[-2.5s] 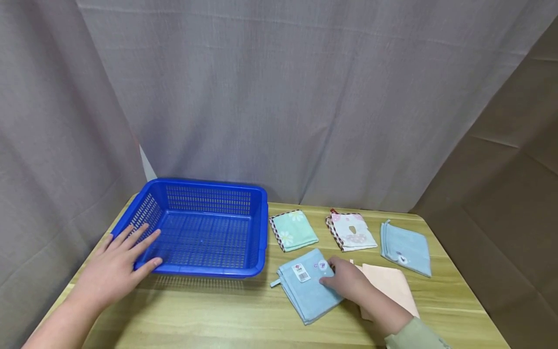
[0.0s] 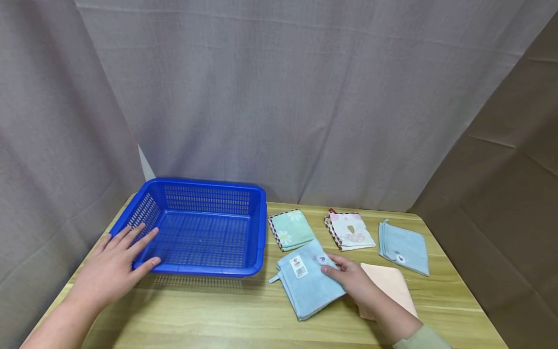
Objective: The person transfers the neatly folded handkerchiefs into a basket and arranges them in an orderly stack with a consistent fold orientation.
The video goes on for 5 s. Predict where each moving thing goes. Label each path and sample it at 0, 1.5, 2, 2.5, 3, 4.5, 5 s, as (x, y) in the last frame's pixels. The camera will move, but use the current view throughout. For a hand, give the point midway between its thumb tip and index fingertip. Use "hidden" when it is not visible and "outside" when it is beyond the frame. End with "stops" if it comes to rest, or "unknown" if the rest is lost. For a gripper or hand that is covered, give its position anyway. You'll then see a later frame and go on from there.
light blue folded handkerchief with barcode label: (310, 279) (321, 260) (320, 256) (320, 248) (318, 243) (299, 234) (289, 232)
right hand: (328, 259) (344, 243) (343, 240) (344, 234) (344, 230) (326, 221) (317, 219)

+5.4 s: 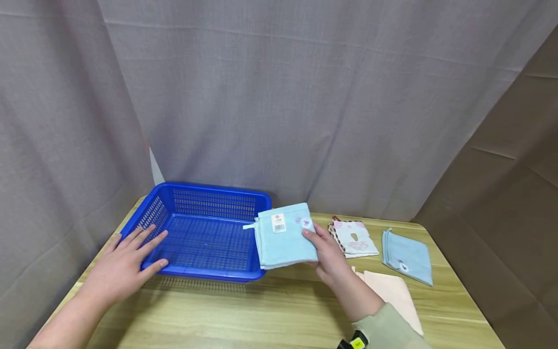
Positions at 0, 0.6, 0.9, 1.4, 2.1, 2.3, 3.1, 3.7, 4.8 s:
light blue folded handkerchief with barcode label: (286, 236) (277, 236) (271, 234) (265, 229) (254, 224) (249, 224) (235, 221) (228, 219) (222, 218)
right hand: (314, 224) (303, 223) (299, 222) (294, 219) (283, 214) (279, 214) (265, 210) (257, 206) (248, 206)

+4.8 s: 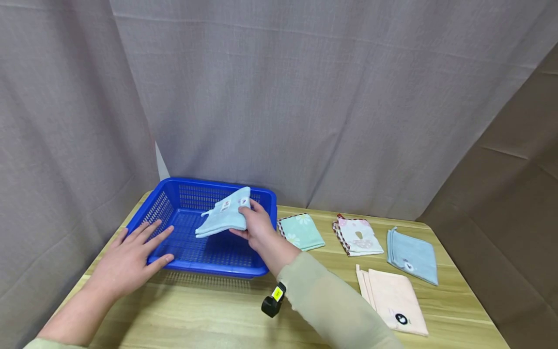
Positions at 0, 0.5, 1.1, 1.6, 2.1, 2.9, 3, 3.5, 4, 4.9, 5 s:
light blue folded handkerchief with barcode label: (227, 214) (226, 216) (224, 220) (222, 223) (222, 228) (225, 232) stops
right hand: (253, 203) (252, 206) (248, 210) (247, 213) (246, 222) (245, 217) (246, 218) (254, 215) (250, 208) (233, 216) (232, 218)

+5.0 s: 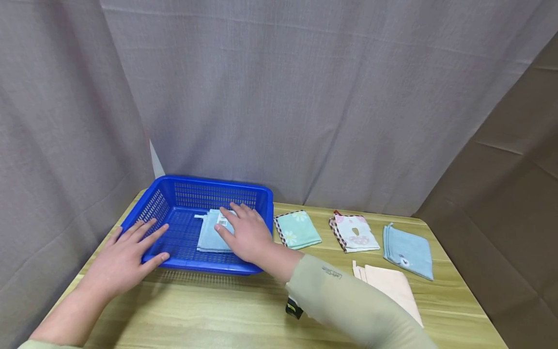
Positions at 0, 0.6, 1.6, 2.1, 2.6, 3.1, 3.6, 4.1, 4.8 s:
right hand: (229, 216) (236, 221) (264, 233) (276, 243) (291, 253) (308, 261) (321, 265) (331, 271) (351, 277)

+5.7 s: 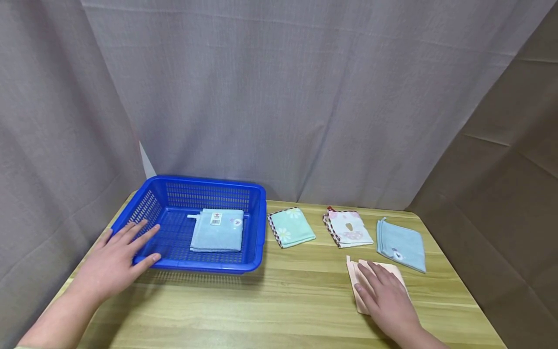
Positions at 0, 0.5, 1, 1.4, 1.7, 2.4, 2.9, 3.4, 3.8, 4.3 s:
peach folded handkerchief with black emblem: (364, 286) (364, 286) (364, 286) (364, 286) (364, 286) (364, 286) (377, 291) stops
right hand: (366, 274) (374, 274) (381, 272) (385, 274) (389, 274) (399, 278) (400, 283) stops

